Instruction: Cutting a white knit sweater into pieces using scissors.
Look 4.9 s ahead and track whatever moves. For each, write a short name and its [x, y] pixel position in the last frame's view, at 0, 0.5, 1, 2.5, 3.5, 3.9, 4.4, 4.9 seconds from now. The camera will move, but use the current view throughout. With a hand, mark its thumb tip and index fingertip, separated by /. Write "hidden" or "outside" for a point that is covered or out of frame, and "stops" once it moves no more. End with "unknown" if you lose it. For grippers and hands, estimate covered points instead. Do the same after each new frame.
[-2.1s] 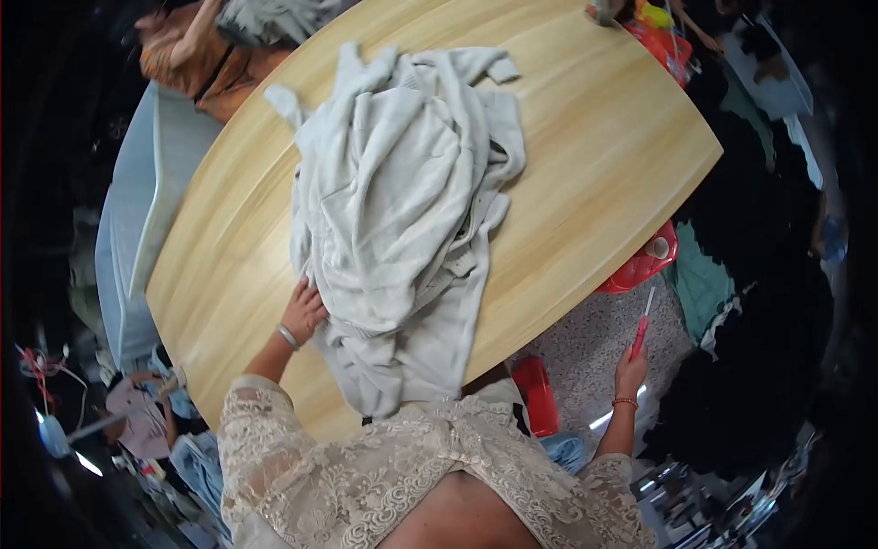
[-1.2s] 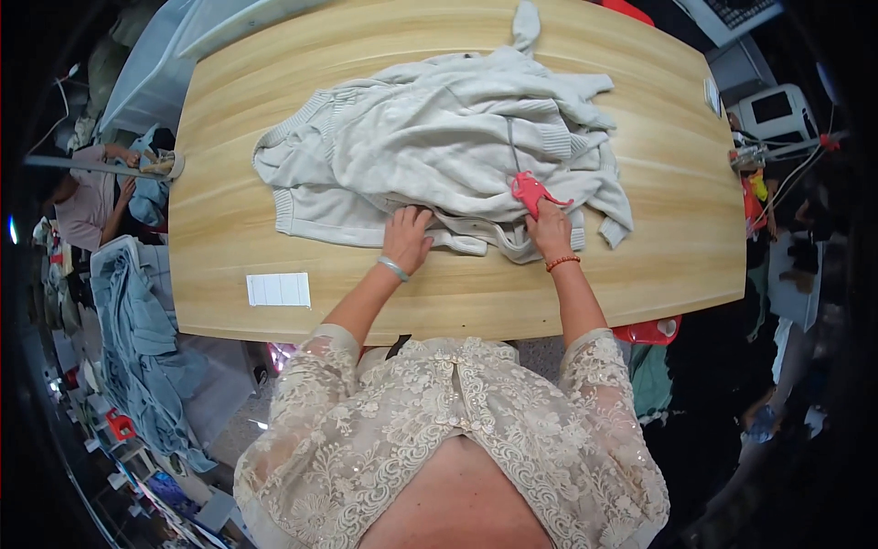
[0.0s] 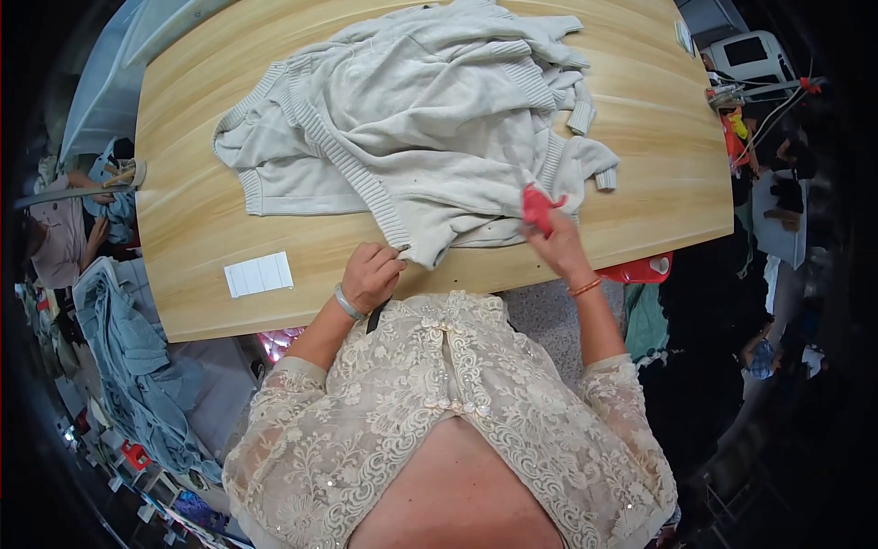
red-handled scissors: [534, 200] [427, 217] [582, 223] [487, 231] [585, 239] [508, 212] [447, 165] [486, 219]
white knit buttoned cardigan: [439, 151] [442, 135] [433, 121] [444, 149] [455, 145] [444, 150] [448, 145] [456, 154]
left hand: [395, 269]/[401, 265] [404, 265]/[415, 255] [360, 143]/[369, 124] [317, 148]/[319, 112] [355, 115]/[350, 88] [383, 131]/[353, 88] [400, 142]/[375, 98] [449, 178]/[450, 145]
right hand: [522, 231]/[529, 213] [442, 255]/[445, 239] [550, 251]/[554, 231] [490, 259]/[506, 249] [591, 251]/[603, 245] [534, 233]/[532, 215] [468, 194]/[474, 180] [499, 250]/[505, 236]

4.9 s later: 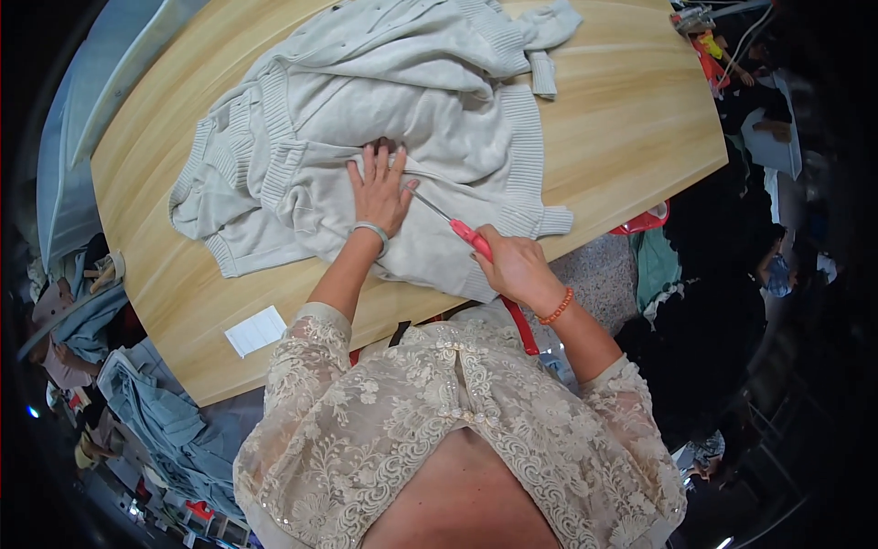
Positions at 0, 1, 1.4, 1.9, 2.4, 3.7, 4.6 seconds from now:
red-handled scissors: [457, 226] [532, 235] [522, 218] [560, 239] [561, 240] outside [614, 27]
white knit buttoned cardigan: [412, 158] [411, 165] [412, 162] [425, 160] [414, 160] [405, 123] [399, 112]
left hand: [411, 184]/[403, 150] [481, 213]/[464, 178] [480, 213]/[468, 180] [506, 232]/[506, 203] [508, 234]/[513, 211] [262, 88]/[248, 71] [250, 126]/[253, 110]
right hand: [478, 257]/[481, 240] [550, 253]/[552, 240] [543, 239]/[546, 230] [578, 255]/[578, 243] [581, 262]/[585, 253] [523, 26]/[532, 43] [603, 64]/[609, 73]

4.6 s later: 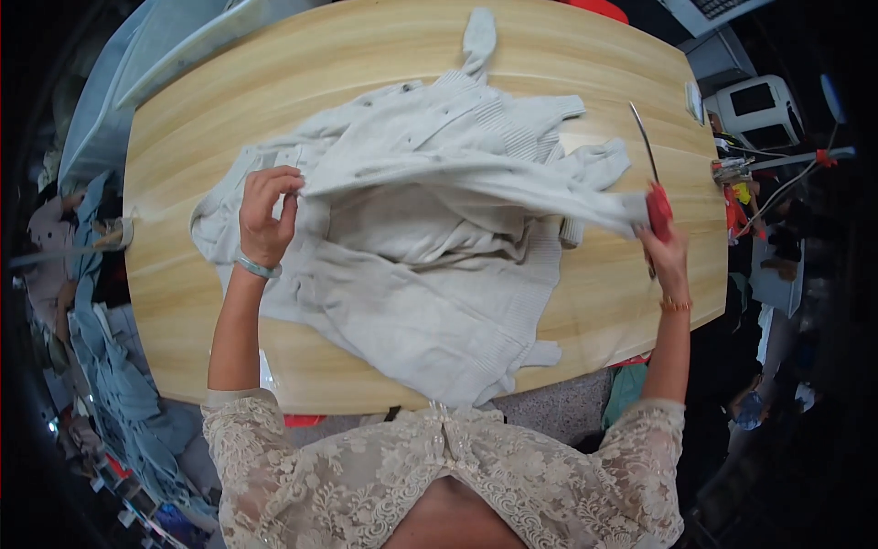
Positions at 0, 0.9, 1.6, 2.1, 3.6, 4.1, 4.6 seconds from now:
red-handled scissors: [656, 192] [454, 337] [475, 342] [476, 352] [517, 410] [520, 394] hidden
white knit buttoned cardigan: [432, 240] [439, 260] [435, 263] [432, 255] [428, 270] [430, 262] [421, 260]
left hand: [290, 195]/[298, 183] [343, 281]/[342, 275] [396, 311]/[391, 298] [384, 318]/[379, 305] [444, 398]/[442, 388] [457, 359]/[452, 352] [221, 429]/[216, 426]
right hand: [632, 228]/[635, 237] [479, 359]/[482, 347] [489, 364]/[493, 351] [486, 373]/[490, 360] [526, 429]/[518, 409] [527, 417]/[531, 400] unknown

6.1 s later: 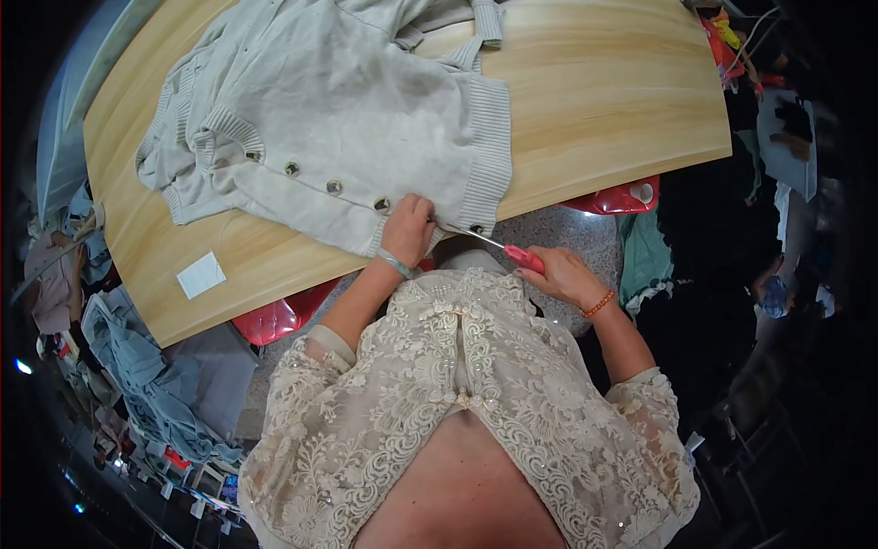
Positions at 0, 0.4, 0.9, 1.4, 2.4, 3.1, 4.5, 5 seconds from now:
red-handled scissors: [508, 250] [517, 248] [542, 271] [538, 244] [472, 214] hidden outside outside
white knit buttoned cardigan: [364, 137] [365, 130] [366, 129] [362, 116] [381, 115] [398, 245] [409, 202] [409, 202]
white knit buttoned cardigan: [207, 48] [207, 48] [207, 48] [207, 48] [207, 48] [207, 48] [190, 48] [226, 59]
left hand: [433, 224]/[433, 209] [444, 234]/[448, 219] [478, 237]/[476, 226] [459, 211]/[459, 203] [279, 122]/[237, 108] [277, 431]/[263, 384] [275, 172]/[270, 156] [275, 192]/[273, 181]
right hand: [521, 272]/[528, 259] [527, 272]/[537, 263] [548, 293]/[556, 283] [541, 272]/[546, 258] [488, 232]/[483, 212] [475, 230]/[471, 199] outside [474, 7]/[496, 18]

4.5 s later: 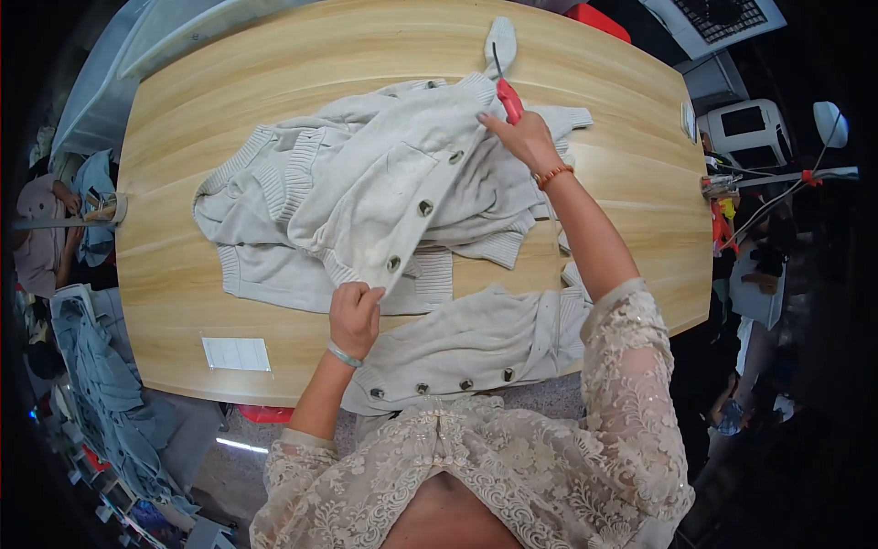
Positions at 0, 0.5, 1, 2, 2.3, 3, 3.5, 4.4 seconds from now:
red-handled scissors: [505, 91] [589, 177] [530, 329] [479, 340] [534, 337] [504, 348] [535, 344] [543, 337]
white knit buttoned cardigan: [405, 178] [435, 205] [437, 214] [424, 208] [427, 212] [421, 208] stops
left hand: [375, 303]/[381, 290] [365, 319]/[370, 311] [360, 318]/[359, 307] [401, 303]/[399, 290] [428, 300]/[425, 290] [439, 298]/[435, 293] [480, 276]/[471, 263] [492, 279]/[495, 265]
right hand: [485, 123]/[511, 140] [577, 214]/[585, 225] [554, 343]/[553, 325] [498, 363]/[506, 352] [535, 364]/[539, 337] [518, 374]/[522, 358] [540, 366]/[543, 356] [548, 361]/[553, 355]

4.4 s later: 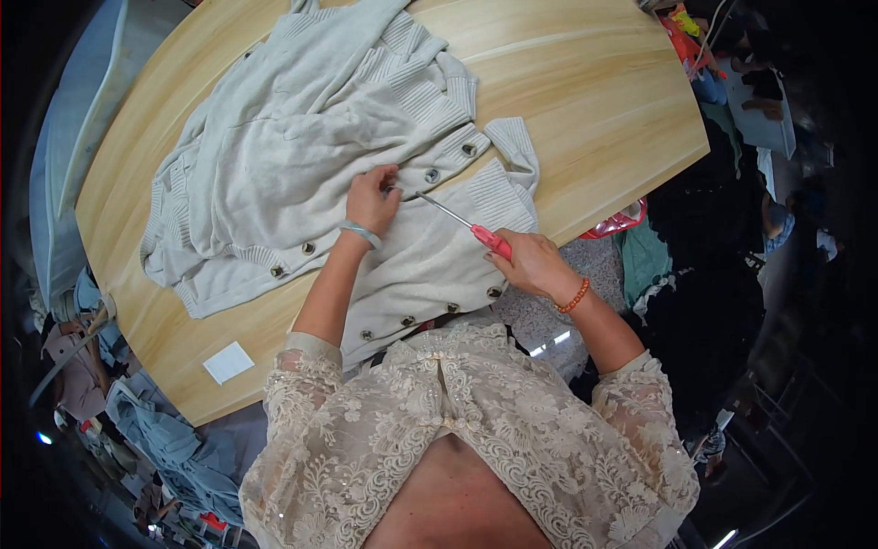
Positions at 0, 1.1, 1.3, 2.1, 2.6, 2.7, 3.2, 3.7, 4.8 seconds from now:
red-handled scissors: [476, 231] [517, 210] [525, 204] [536, 208] [526, 209] [529, 196] [454, 141] [415, 97] [568, 143]
white knit buttoned cardigan: [322, 158] [315, 150] [317, 149] [317, 149] [313, 144] [300, 143] [298, 150] [293, 151] [403, 225]
left hand: [401, 190]/[399, 174] [463, 152]/[459, 137] [467, 156]/[461, 145] [460, 192]/[466, 181] [449, 184]/[454, 166] [415, 178]/[416, 159] [199, 166]/[178, 166] [292, 205]/[286, 194] [367, 361]/[355, 327]
right hand: [491, 257]/[500, 247] [526, 239]/[534, 229] [535, 232]/[543, 225] [544, 236]/[550, 226] [531, 236]/[542, 231] [533, 220]/[544, 216] [456, 168]/[481, 176] [418, 139]/[441, 154] [546, 197]/[552, 175]

